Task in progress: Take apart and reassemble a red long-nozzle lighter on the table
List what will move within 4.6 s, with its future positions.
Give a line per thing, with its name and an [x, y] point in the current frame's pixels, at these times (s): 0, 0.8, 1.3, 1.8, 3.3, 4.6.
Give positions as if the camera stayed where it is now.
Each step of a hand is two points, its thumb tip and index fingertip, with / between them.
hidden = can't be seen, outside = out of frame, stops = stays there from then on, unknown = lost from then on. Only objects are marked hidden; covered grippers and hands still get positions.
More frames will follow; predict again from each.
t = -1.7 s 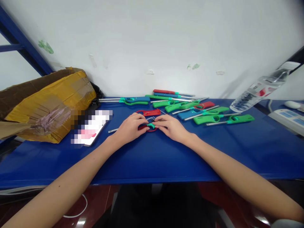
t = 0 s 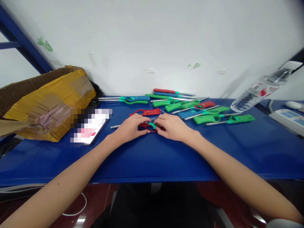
left hand: [150, 132]/[151, 123] [150, 132]/[151, 126] [149, 132]/[151, 126] [149, 131]/[151, 124] [151, 132]/[156, 130] [150, 132]/[155, 129]
right hand: [157, 127]/[156, 127] [158, 128]/[154, 127] [160, 126]/[155, 126] [158, 128]/[155, 128] [161, 122]/[156, 120] [163, 126]/[159, 127]

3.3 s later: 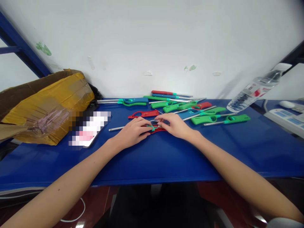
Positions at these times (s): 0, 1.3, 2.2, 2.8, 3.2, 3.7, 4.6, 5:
right hand: [159, 123]/[154, 121] [162, 128]/[157, 128] [161, 128]/[158, 129] [161, 129]/[156, 129] [161, 127]/[156, 128] [162, 126]/[155, 127] [158, 127]/[154, 127] [161, 126]/[156, 127]

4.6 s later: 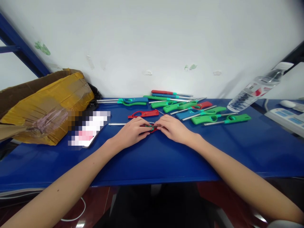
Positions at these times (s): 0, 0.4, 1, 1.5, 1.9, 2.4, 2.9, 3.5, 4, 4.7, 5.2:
left hand: [149, 133]/[154, 130] [149, 133]/[153, 130] [148, 132]/[153, 130] [148, 132]/[152, 130] [148, 132]/[153, 130] [148, 132]/[153, 130] [148, 131]/[152, 130] [148, 131]/[152, 130] [148, 133]/[152, 130] [148, 132]/[151, 129] [148, 129]/[150, 123]

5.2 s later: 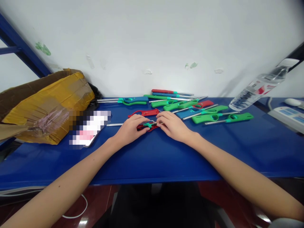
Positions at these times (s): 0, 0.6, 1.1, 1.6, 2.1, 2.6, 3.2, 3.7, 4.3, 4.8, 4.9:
left hand: [148, 128]/[150, 122] [149, 127]/[150, 119] [149, 127]/[151, 119] [151, 128]/[152, 125] [150, 127]/[151, 125] [150, 128]/[150, 126] [142, 124]/[149, 124] [146, 129]/[150, 126] stops

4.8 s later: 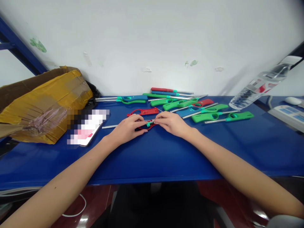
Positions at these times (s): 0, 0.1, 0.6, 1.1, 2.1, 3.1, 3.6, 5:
left hand: [146, 130]/[149, 124] [146, 130]/[149, 124] [146, 129]/[150, 125] [146, 130]/[149, 127] [142, 128]/[144, 122] [146, 131]/[150, 125] [145, 131]/[149, 126] [150, 123]/[150, 124]
right hand: [157, 122]/[153, 124] [158, 122]/[153, 124] [157, 122]/[153, 123] [158, 126]/[153, 123] [158, 127]/[154, 126] [160, 128]/[156, 125] [161, 126]/[157, 126] [158, 128]/[155, 128]

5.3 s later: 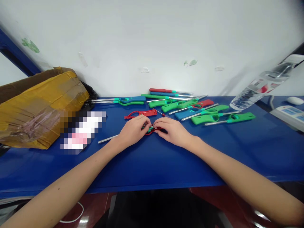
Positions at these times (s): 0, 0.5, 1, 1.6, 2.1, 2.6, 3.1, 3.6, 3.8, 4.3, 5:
left hand: [149, 125]/[149, 126] [149, 125]/[150, 126] [149, 126]/[149, 127] [150, 128]/[149, 129] [149, 131]/[148, 131] [149, 132]/[149, 131] [150, 132]/[151, 132] [150, 133]/[149, 134] [150, 132]/[150, 134] [150, 131]/[152, 131] [147, 137]/[151, 128]

